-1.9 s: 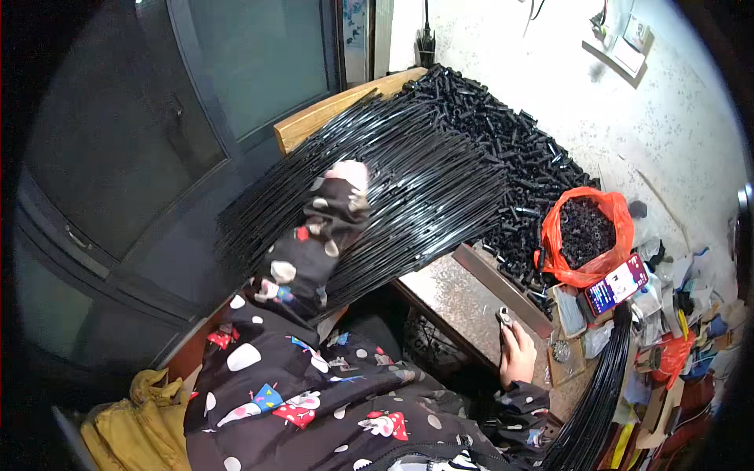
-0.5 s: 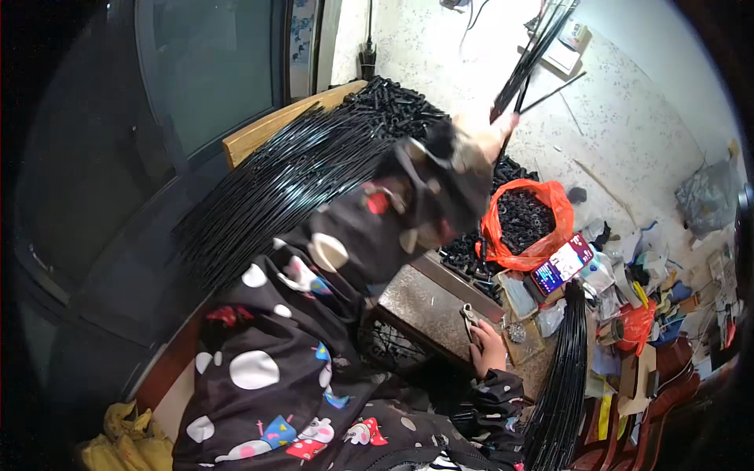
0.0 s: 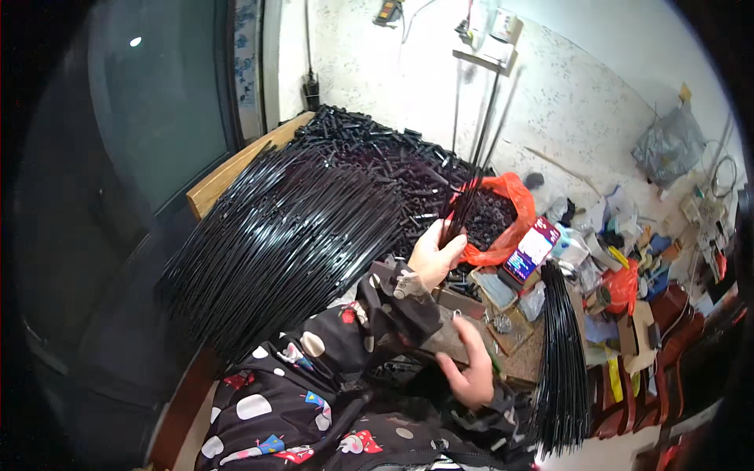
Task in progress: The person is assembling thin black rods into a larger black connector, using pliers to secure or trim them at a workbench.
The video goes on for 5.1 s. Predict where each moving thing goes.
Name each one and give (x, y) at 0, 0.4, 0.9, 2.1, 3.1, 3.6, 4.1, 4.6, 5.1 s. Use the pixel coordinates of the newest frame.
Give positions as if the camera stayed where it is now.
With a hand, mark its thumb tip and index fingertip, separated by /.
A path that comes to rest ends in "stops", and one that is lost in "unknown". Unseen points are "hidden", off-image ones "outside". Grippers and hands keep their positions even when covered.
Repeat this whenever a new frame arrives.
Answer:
bundle of thin black rods: (462, 212) (453, 265) (441, 351) (421, 316) (442, 304) (453, 294) (438, 304) (432, 313) (432, 316)
left hand: (463, 239)/(464, 235) (466, 260)/(471, 261) (432, 373)/(445, 366) (416, 359)/(440, 347) (440, 343)/(454, 339) (450, 323)/(465, 314) (456, 321)/(464, 311) (455, 334)/(464, 322) (451, 342)/(464, 324)
right hand: (438, 360)/(458, 321) (411, 352)/(412, 333) (476, 279)/(444, 289) (470, 311)/(415, 318) (492, 289)/(490, 286) (493, 287)/(495, 283) (480, 330)/(481, 311) (480, 335)/(473, 312) (476, 330)/(471, 308)

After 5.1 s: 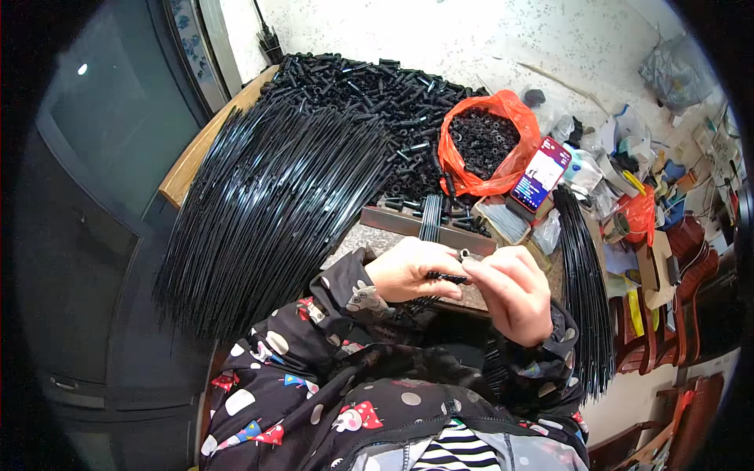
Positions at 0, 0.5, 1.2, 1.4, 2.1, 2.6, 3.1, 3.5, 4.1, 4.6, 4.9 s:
bundle of thin black rods: (429, 271) (425, 266) (418, 296) (416, 281) (411, 295) (413, 296) (411, 294) (414, 295) (413, 292) (413, 297) (412, 298)
thin metal wire: (464, 277) (458, 274) hidden hidden (384, 383) (390, 373) (399, 365) (400, 364) (402, 364) (407, 369) (402, 371)
left hand: (454, 300)/(468, 276) (461, 298)/(472, 274) (420, 320)/(436, 274) (405, 323)/(423, 283) (405, 338)/(423, 283) (407, 336)/(425, 283) (405, 333)/(425, 281) (405, 333)/(425, 284) (404, 334)/(425, 282) (400, 339)/(425, 290) (403, 339)/(423, 291)
right hand: (483, 287)/(472, 263) (466, 286)/(459, 258) (438, 293)/(430, 287) (502, 223)/(504, 219) (453, 236)/(449, 231) (449, 231)/(445, 226) (468, 237)/(460, 229) (467, 245)/(456, 239) (503, 226)/(507, 221) (466, 233)/(461, 226) (462, 240)/(457, 234)

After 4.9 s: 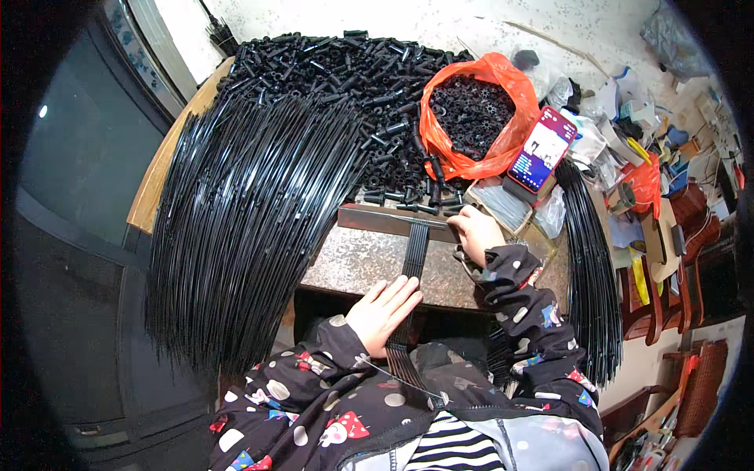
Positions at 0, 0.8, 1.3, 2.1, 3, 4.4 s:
bundle of thin black rods: (406, 301) (409, 302) (409, 305) (410, 301) (410, 323) (430, 303)
left hand: (400, 346)/(417, 294) (402, 348)/(420, 293) (402, 349)/(419, 294) (398, 346)/(420, 292) (412, 349)/(424, 300) (471, 268)/(467, 220)
right hand: (457, 229)/(451, 223) (460, 231)/(452, 223) (459, 229)/(452, 222) (449, 218)/(447, 211) (453, 373)/(429, 375) (430, 288)/(416, 285)

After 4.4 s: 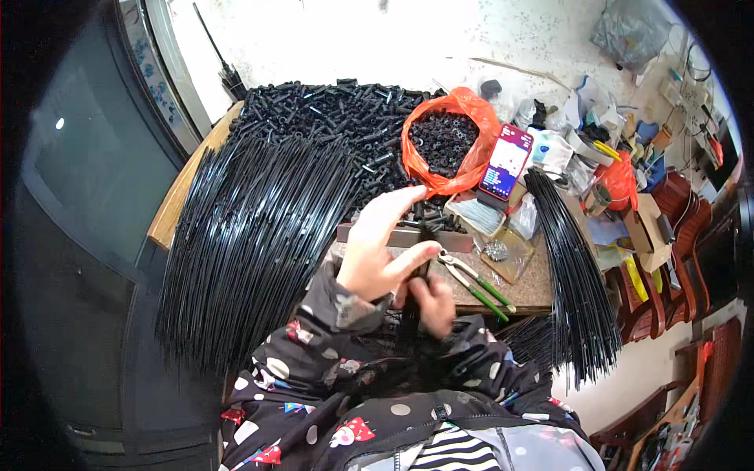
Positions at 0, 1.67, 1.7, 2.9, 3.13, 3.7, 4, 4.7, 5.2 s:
bundle of thin black rods: (415, 294) (410, 331) (411, 333) (396, 373) (396, 367) (395, 363) (395, 362) (395, 370) (393, 370)
thin metal wire: hidden hidden hidden (419, 290) (420, 292) (414, 292) (412, 291) (411, 287) (396, 301)
left hand: (432, 235)/(424, 201) (369, 223)/(368, 217) (369, 224)/(368, 217) (385, 303)/(395, 290) (385, 297)/(393, 286) (385, 296)/(389, 283) (386, 300)/(390, 283) (387, 298)/(385, 285) (375, 310)/(377, 299)
right hand: (412, 280)/(401, 279) (423, 281)/(417, 281) (422, 282)/(417, 282) (414, 299)/(415, 294) (408, 301)/(418, 292) (403, 300)/(412, 293) (402, 299)/(412, 291) (402, 301)/(400, 298) (392, 311)/(376, 311)

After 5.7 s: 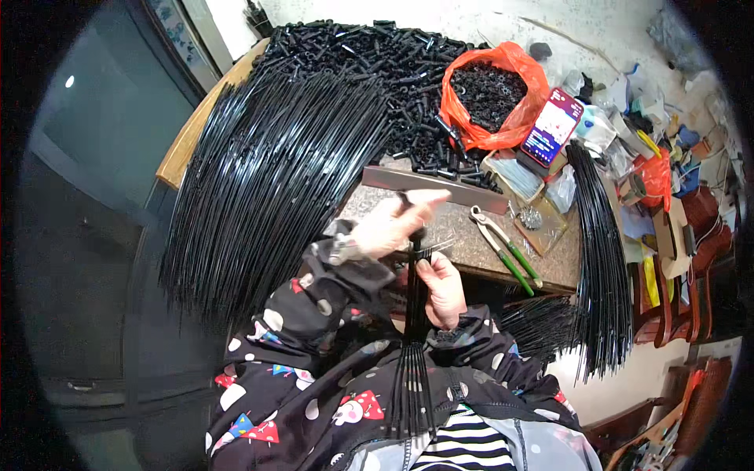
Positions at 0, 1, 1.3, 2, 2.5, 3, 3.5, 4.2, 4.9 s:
bundle of thin black rods: (413, 330) (417, 338) (418, 336) (416, 334) (421, 346) (436, 302) (446, 263) (418, 276) (418, 249)
long black connector: (403, 204) (430, 226) (418, 234) (441, 243) (429, 309) (445, 267) (468, 226) (433, 235) (426, 236)
thin metal wire: (438, 246) (444, 250) (432, 250) (459, 258) (451, 282) (464, 265) hidden hidden hidden
left hand: (428, 208)/(441, 198) (434, 237)/(429, 226) (427, 242)/(423, 241) (426, 282)/(428, 246) (411, 315)/(417, 301) (431, 285)/(432, 276) (449, 274)/(452, 219) (437, 288)/(442, 250) (437, 267)/(440, 256)
right hand: (420, 263)/(416, 266) (429, 262)/(422, 265) (421, 270)/(419, 270) (435, 276)/(423, 263) (425, 325)/(413, 318) (444, 292)/(428, 279) (452, 258)/(461, 244) (428, 271)/(444, 265) (425, 265)/(448, 236)

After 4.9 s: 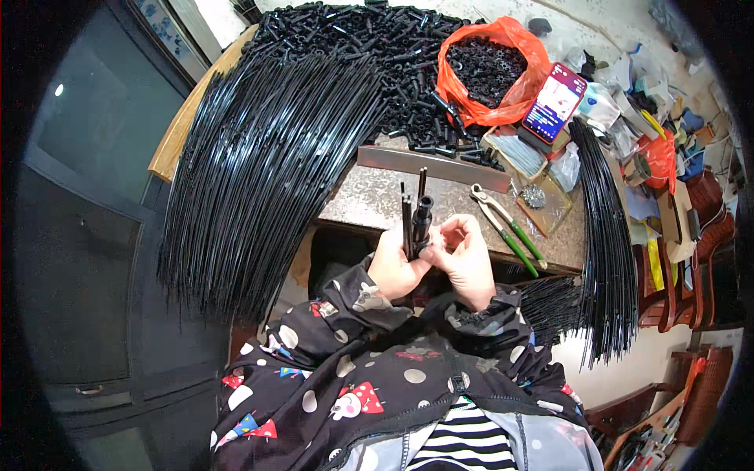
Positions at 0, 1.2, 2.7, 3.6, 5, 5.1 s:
bundle of thin black rods: (413, 235) (357, 185) (377, 185) (380, 183) (331, 198) (327, 202)
green-handled pliers: (505, 226) (476, 257) (446, 309) (435, 277) (451, 245) (446, 247)
long black connector: (422, 221) (365, 167) (387, 220) (390, 187) (344, 190) (339, 193)
thin metal wire: hidden (382, 192) (407, 222) (404, 213) hidden hidden
left hand: (435, 254)/(437, 243) (422, 263)/(379, 147) (427, 302)/(413, 198) (426, 244)/(413, 204) (365, 230)/(361, 194) (359, 229)/(354, 192)
right hand: (422, 252)/(445, 221) (489, 318)/(501, 304) (465, 371)/(459, 368) (436, 330)/(423, 320) (495, 294)/(488, 274) (491, 299)/(488, 278)

